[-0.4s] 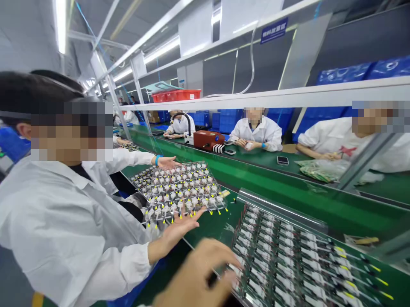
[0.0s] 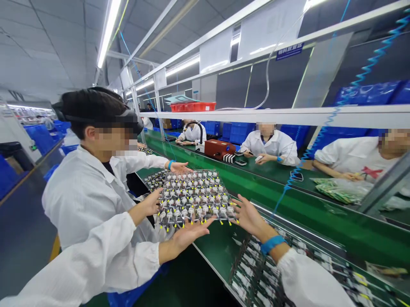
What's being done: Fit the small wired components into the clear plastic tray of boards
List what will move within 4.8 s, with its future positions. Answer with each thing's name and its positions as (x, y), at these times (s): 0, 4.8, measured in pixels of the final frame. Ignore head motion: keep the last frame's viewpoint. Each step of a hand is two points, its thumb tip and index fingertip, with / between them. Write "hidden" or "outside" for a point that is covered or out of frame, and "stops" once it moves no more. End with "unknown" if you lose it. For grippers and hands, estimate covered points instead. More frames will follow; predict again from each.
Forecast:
left hand: (195, 210)/(202, 202) (179, 195)/(193, 193)

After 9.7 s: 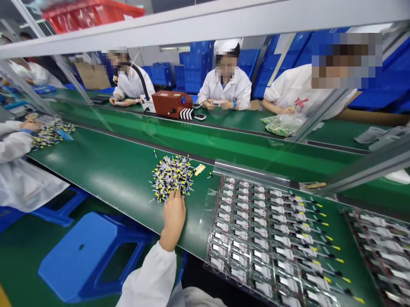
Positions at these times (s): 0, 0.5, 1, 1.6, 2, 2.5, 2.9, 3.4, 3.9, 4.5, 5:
small yellow-tipped wired component: hidden hidden (232, 215) (350, 295) outside outside outside (402, 302) outside outside outside
left hand: (181, 196)/(182, 190) (182, 192)/(181, 190) (223, 215)/(216, 214) (326, 306)/(332, 301) (278, 276)/(297, 284) (297, 264)/(307, 270) (305, 262)/(312, 268) (206, 197)/(203, 197) (264, 261)/(284, 273) (291, 273)/(298, 277) (299, 277)/(295, 273)

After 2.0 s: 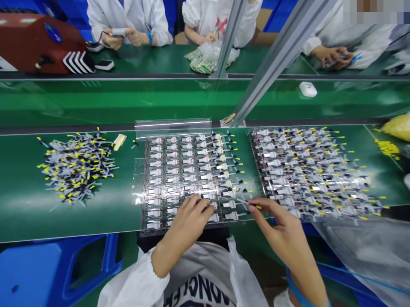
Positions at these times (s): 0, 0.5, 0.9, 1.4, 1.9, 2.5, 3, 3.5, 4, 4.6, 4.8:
small yellow-tipped wired component: (250, 204) (261, 197) (263, 194) (257, 195) (260, 198) (276, 201) (276, 202) (248, 202) (224, 205) stops
left hand: (200, 214)/(213, 212) (211, 198)/(218, 198) (218, 192)/(223, 193) (119, 182)/(120, 182) (183, 213)/(200, 212) (208, 207)/(214, 206) (212, 207)/(211, 205) (216, 209)/(221, 204) (216, 210)/(218, 203) stops
right hand: (251, 208)/(248, 205) (262, 200)/(258, 198) (266, 198)/(261, 195) (255, 198)/(252, 195) (259, 199)/(258, 199) (274, 203)/(268, 199) (268, 202)/(268, 203) (245, 203)/(242, 202) (225, 206)/(220, 206) stops

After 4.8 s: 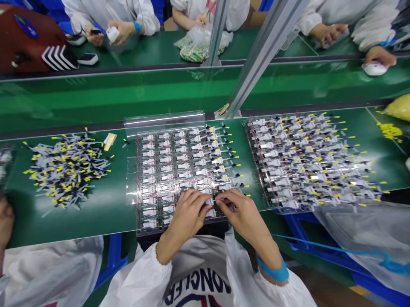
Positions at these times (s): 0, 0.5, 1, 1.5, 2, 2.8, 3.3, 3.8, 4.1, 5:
small yellow-tipped wired component: (216, 200) (215, 200) (214, 202) (227, 194) (227, 194) hidden hidden hidden hidden hidden
small yellow-tipped wired component: hidden hidden hidden hidden (138, 169) (228, 193) (222, 192) (218, 190) (216, 189) (214, 190)
left hand: (211, 205)/(213, 198) (211, 205)/(213, 200) (211, 205)/(212, 200) (123, 175)/(128, 166) (127, 172)/(128, 171) (199, 199)/(203, 198) (202, 195)/(207, 195) (205, 196)/(208, 196) (207, 196)/(210, 196) (209, 197)/(211, 192)
right hand: (219, 200)/(215, 203) (218, 199)/(214, 202) (218, 201)/(213, 204) (231, 207)/(231, 197) (237, 206)/(233, 195) (231, 195)/(224, 195) (225, 193)/(221, 194) (221, 190)/(218, 193) (221, 192)/(216, 192) (217, 191)/(213, 194)

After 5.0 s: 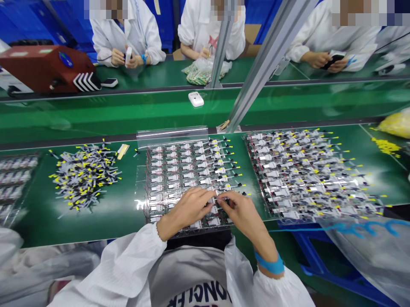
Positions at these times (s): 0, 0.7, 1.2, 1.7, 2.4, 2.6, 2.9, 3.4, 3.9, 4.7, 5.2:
small yellow-tipped wired component: (217, 198) (216, 198) (215, 199) (231, 200) (231, 200) (231, 200) hidden hidden hidden hidden hidden
small yellow-tipped wired component: hidden hidden hidden hidden hidden (84, 168) (202, 225) (243, 222) (231, 224) (241, 217) (240, 220)
right hand: (220, 199)/(217, 201) (219, 199)/(215, 201) (219, 200)/(214, 202) (232, 206)/(234, 202) (235, 205)/(237, 203) (234, 206)/(235, 203) (211, 229)/(201, 217) (243, 223)/(239, 222) (234, 225)/(229, 227) (246, 221)/(239, 216) (243, 223)/(237, 220)

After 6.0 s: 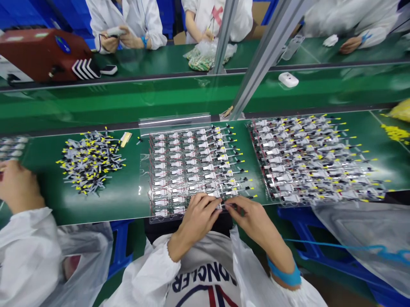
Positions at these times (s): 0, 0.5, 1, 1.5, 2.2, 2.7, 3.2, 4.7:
small yellow-tipped wired component: (225, 206) (224, 204) (223, 204) (223, 204) (224, 205) (234, 194) (234, 194) hidden
left hand: (221, 211)/(224, 201) (221, 210)/(223, 201) (220, 210)/(224, 201) (220, 210)/(224, 202) (220, 209)/(223, 200) (137, 183)/(143, 172) (123, 169)/(122, 161) (209, 204)/(198, 195)

